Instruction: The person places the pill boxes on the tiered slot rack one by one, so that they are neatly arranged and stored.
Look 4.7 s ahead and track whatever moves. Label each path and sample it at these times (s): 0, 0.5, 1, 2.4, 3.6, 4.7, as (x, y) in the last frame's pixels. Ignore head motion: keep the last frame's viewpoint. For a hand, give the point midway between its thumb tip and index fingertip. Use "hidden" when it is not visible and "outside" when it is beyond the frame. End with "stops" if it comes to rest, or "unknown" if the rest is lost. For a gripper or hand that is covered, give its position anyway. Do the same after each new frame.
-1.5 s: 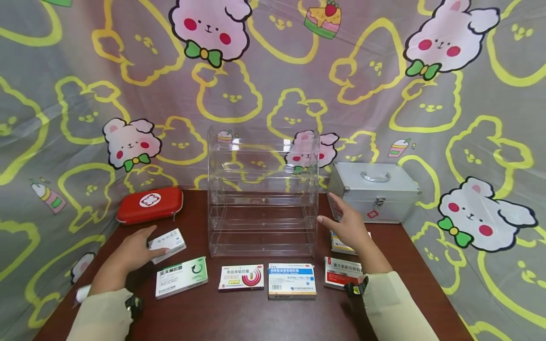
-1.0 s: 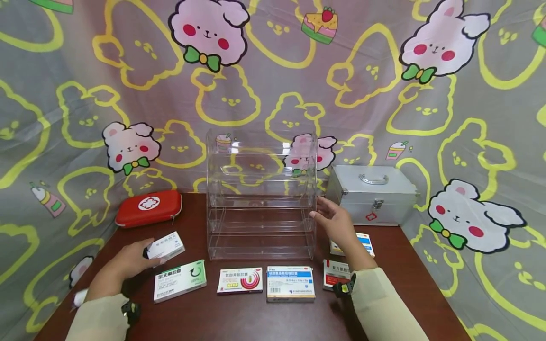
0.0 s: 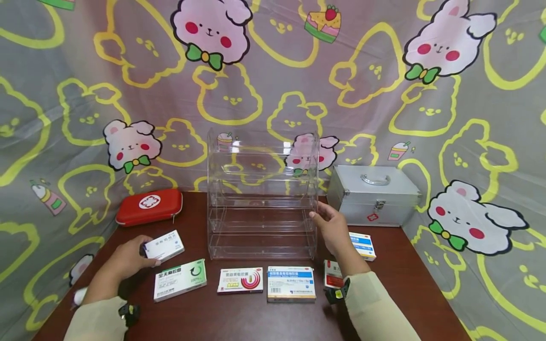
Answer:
small white pill box: (165, 247) (165, 245) (167, 244) (210, 131) (235, 129) (229, 135)
left hand: (152, 253) (156, 251) (151, 242) (193, 129) (222, 121) (216, 123)

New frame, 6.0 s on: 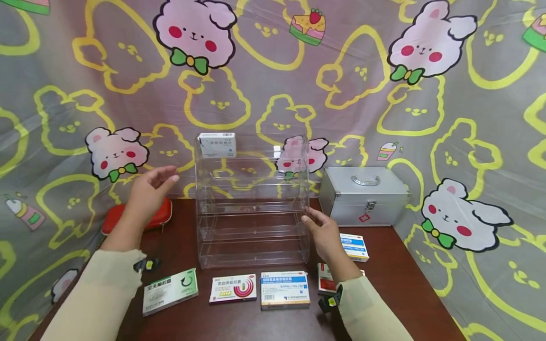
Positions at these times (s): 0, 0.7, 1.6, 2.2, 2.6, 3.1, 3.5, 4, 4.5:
green and white pill box: (171, 291) (171, 291) (162, 283) (159, 262) (158, 259) (144, 205) (196, 155) (257, 137) (264, 141)
left hand: (176, 171) (151, 274) (151, 288) (143, 261) (137, 257) (118, 207) (172, 156) (240, 127) (248, 131)

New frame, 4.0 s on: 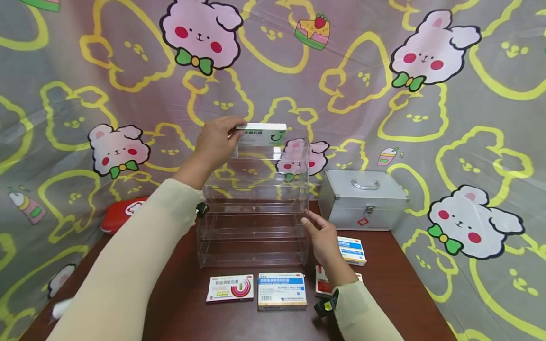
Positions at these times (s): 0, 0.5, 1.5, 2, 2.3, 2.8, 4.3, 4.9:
green and white pill box: (260, 138) (267, 142) (278, 147) stops
left hand: (244, 127) (251, 132) (260, 132) (218, 155) (191, 191) (202, 214) stops
right hand: (304, 215) (304, 215) (303, 215) (303, 215) (304, 215) (304, 216) (359, 247) (356, 248)

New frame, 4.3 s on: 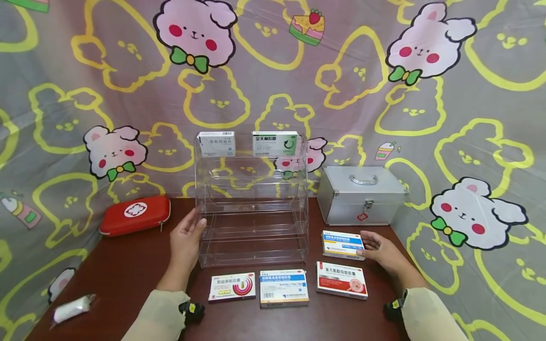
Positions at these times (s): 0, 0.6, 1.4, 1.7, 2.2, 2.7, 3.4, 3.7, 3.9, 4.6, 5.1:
blue, white and orange pill box: (343, 244) (344, 245) (354, 239) (354, 223) (314, 174) (279, 159) (239, 165) (227, 166) stops
right hand: (358, 242) (355, 244) (372, 236) (373, 223) (336, 173) (299, 152) (255, 152) (244, 155) (241, 158) (253, 169) (313, 233)

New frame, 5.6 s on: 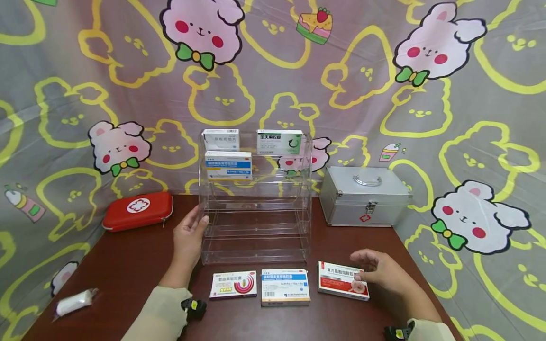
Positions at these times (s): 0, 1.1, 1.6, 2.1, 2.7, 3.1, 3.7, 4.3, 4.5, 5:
red and white pill box: (344, 280) (344, 272) (344, 262) (347, 251) (304, 178) (281, 151) (282, 162) (278, 169) stops
right hand: (352, 268) (353, 271) (354, 262) (363, 243) (326, 173) (302, 147) (295, 153) (290, 160) (290, 159) (293, 203)

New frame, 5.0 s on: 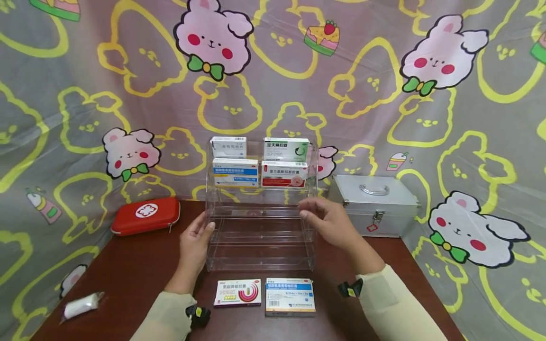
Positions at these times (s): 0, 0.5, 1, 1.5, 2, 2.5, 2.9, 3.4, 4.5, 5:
blue, white and orange pill box: (290, 296) (290, 296) (290, 295) (290, 295) (293, 294) (293, 279) (279, 226) (257, 191) (232, 200) (232, 201)
right hand: (298, 209) (305, 281) (310, 292) (306, 294) (309, 295) (309, 268) (297, 218) (275, 184) (251, 192) (272, 237)

